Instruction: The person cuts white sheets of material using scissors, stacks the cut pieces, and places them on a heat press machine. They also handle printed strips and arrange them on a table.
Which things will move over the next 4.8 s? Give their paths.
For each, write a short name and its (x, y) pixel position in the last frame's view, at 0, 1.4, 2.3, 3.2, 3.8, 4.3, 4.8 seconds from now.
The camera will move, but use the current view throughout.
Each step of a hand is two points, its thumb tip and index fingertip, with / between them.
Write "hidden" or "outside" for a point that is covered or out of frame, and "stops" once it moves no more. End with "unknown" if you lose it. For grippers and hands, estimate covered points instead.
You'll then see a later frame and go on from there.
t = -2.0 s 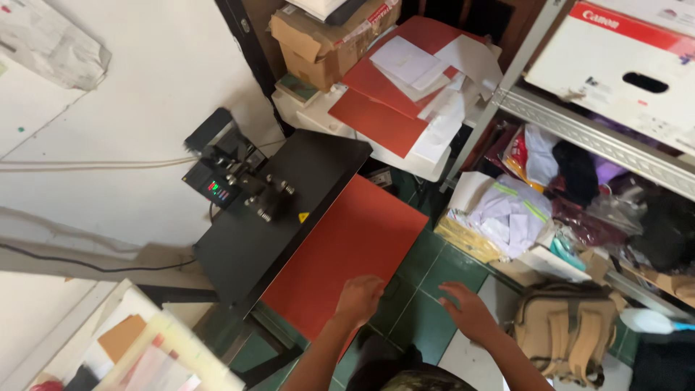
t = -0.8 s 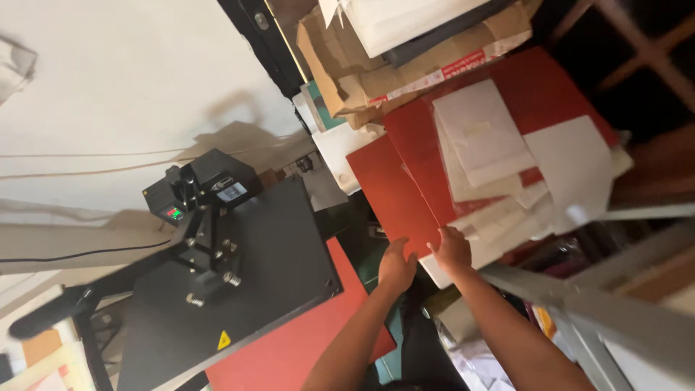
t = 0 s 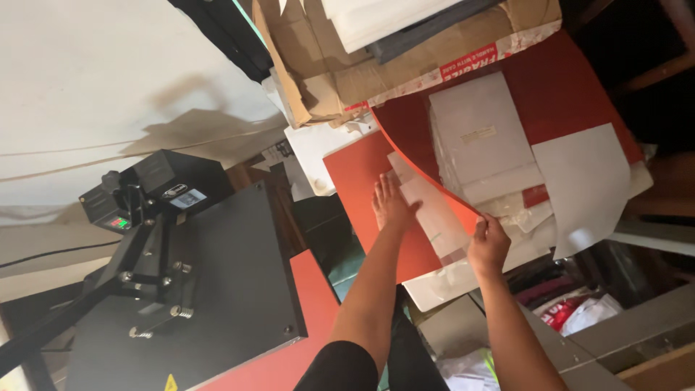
left hand: (422, 201)/(388, 170) (396, 166)/(393, 162) (410, 283)/(410, 284) outside outside outside outside
right hand: (481, 217)/(480, 213) (469, 222)/(467, 219) (427, 245)/(434, 232) outside outside outside outside

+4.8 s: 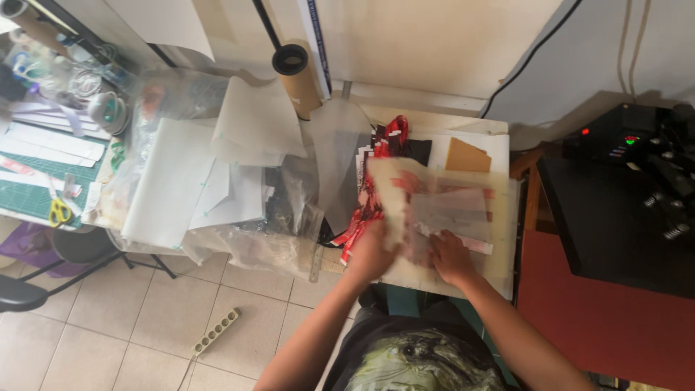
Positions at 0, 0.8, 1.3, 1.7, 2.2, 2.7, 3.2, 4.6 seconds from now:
bundle of red-printed transfer sheets: (440, 223) (453, 232) (449, 231) (437, 233) (447, 222) (345, 299) outside outside
left hand: (398, 247)/(387, 228) (422, 240)/(396, 222) (432, 246)/(413, 231) (435, 236)/(426, 231) (435, 220)/(427, 217) (318, 309)/(322, 297) outside/(213, 388) outside
right hand: (430, 250)/(432, 234) (482, 245)/(504, 236) (473, 252)/(478, 244) (434, 266)/(423, 255) (454, 221)/(448, 212) (349, 281)/(334, 287) (221, 390)/outside outside

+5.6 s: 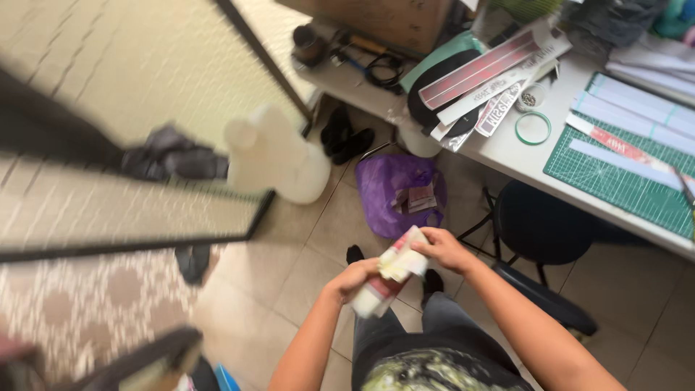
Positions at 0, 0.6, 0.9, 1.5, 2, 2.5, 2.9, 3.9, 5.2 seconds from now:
bundle of red-printed transfer sheets: (391, 272) (409, 195) (409, 199) (410, 208) (410, 215) hidden hidden hidden hidden
purple plastic bag: (400, 195) (397, 201) (395, 208) (393, 217) (401, 208) (399, 190) (401, 185) (421, 179) (421, 179)
left hand: (385, 266)/(396, 265) (408, 201)/(405, 194) (423, 212)/(422, 204) (408, 233)/(406, 218) (405, 185)/(399, 175) (373, 159)/(365, 156) (372, 160)/(365, 150) (477, 263)/(488, 264) outside
right hand: (413, 246)/(408, 241) (423, 219)/(429, 226) (424, 200)/(433, 203) (411, 241)/(410, 241) (427, 239)/(427, 236) (443, 195)/(450, 189) (443, 198)/(453, 193) (540, 382)/(557, 383) outside

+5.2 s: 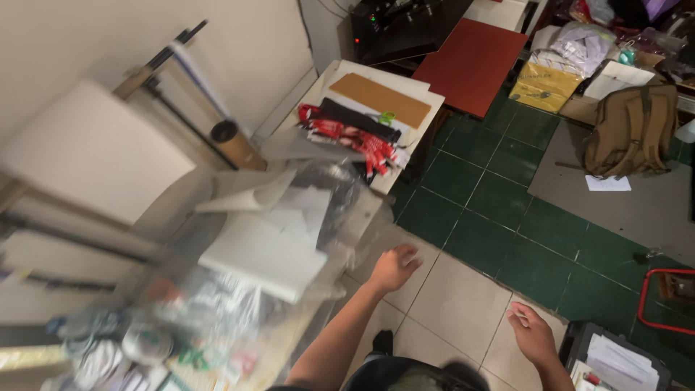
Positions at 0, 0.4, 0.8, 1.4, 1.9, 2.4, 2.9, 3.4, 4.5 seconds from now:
translucent sheet with a trimmed corner: (295, 147) (295, 147) (295, 147) (295, 147) (295, 147) (295, 147) (295, 147) (315, 67) (379, 77)
left hand: (419, 262)/(414, 251) (438, 178)/(430, 170) (437, 152)/(425, 146) (482, 70)/(478, 72) (457, 92)/(448, 97) (446, 126)/(435, 131) (340, 166)/(333, 177) (387, 71)/(367, 66) (215, 233)/(208, 227)
right hand: (506, 308)/(510, 299) (531, 223)/(532, 221) (522, 139)/(519, 137) (518, 72)/(514, 73) (466, 72)/(459, 79) (447, 96)/(437, 101) (433, 118)/(423, 122) (378, 85)/(375, 111) (388, 64)/(375, 63)

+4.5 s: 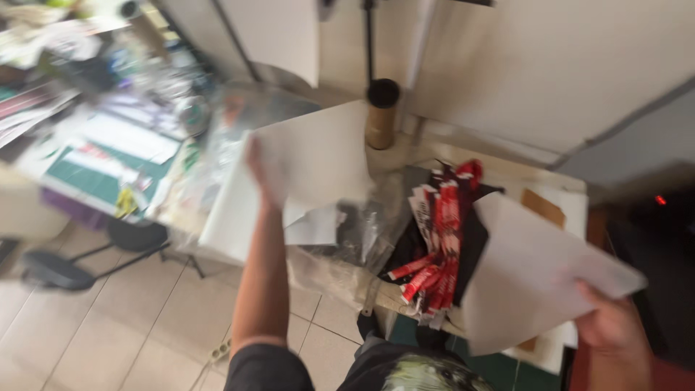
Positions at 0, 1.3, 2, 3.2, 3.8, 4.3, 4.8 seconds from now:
translucent sheet with a trimmed corner: (538, 277) outside (507, 258) (504, 254) (542, 251) (542, 251) hidden
curled off-white translucent sheet: (315, 152) (508, 261) (539, 237) (539, 237) hidden hidden hidden
large white translucent sheets: (237, 212) (237, 212) (237, 212) (267, 172) (305, 141) (552, 377) (505, 303)
translucent sheet with an angled edge: (309, 225) (309, 225) (309, 225) (309, 225) (310, 207) (449, 209) (547, 210)
left hand: (273, 142)/(279, 132) (451, 232)/(441, 223) (253, 239)/(243, 207) (292, 215)/(275, 206) (248, 188)/(255, 180) (492, 269)/(502, 257) (503, 172)/(504, 171)
right hand: (580, 283)/(576, 260) outside (530, 281)/(533, 279) (514, 292)/(545, 288) (506, 269)/(551, 256) (556, 331)/(541, 295) (546, 296)/(533, 291)

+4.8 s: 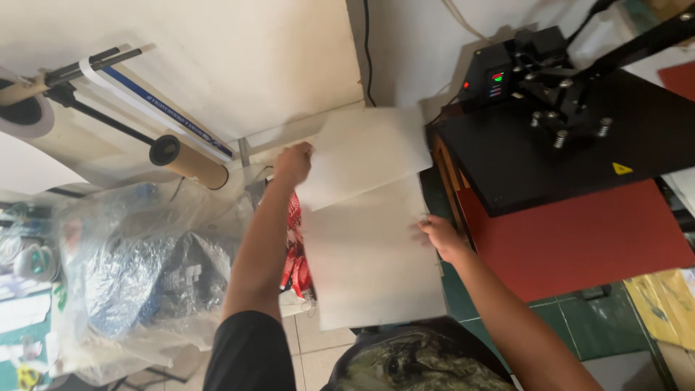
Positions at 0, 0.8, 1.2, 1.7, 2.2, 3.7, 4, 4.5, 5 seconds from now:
large white translucent sheets: (375, 250) (377, 244) (379, 228) (385, 218) (386, 218) (410, 133) (391, 185) (377, 190) (382, 193)
translucent sheet with an angled edge: (364, 154) (354, 221) (239, 229) (176, 278) stops
left hand: (310, 147)/(314, 144) (320, 272)/(320, 270) (179, 276)/(179, 264) (283, 251)/(270, 241) (343, 217)/(335, 206) (332, 207)/(325, 197) (342, 225)/(342, 219) (336, 216)/(327, 206) (330, 277)/(316, 265)
right hand: (416, 219)/(408, 220) (409, 206)/(407, 220) (419, 208)/(419, 209) (423, 209)/(431, 206) (415, 209)/(425, 200) (414, 173)/(421, 164) (435, 206)/(427, 201) (425, 219)/(421, 216) (411, 226)/(420, 190)

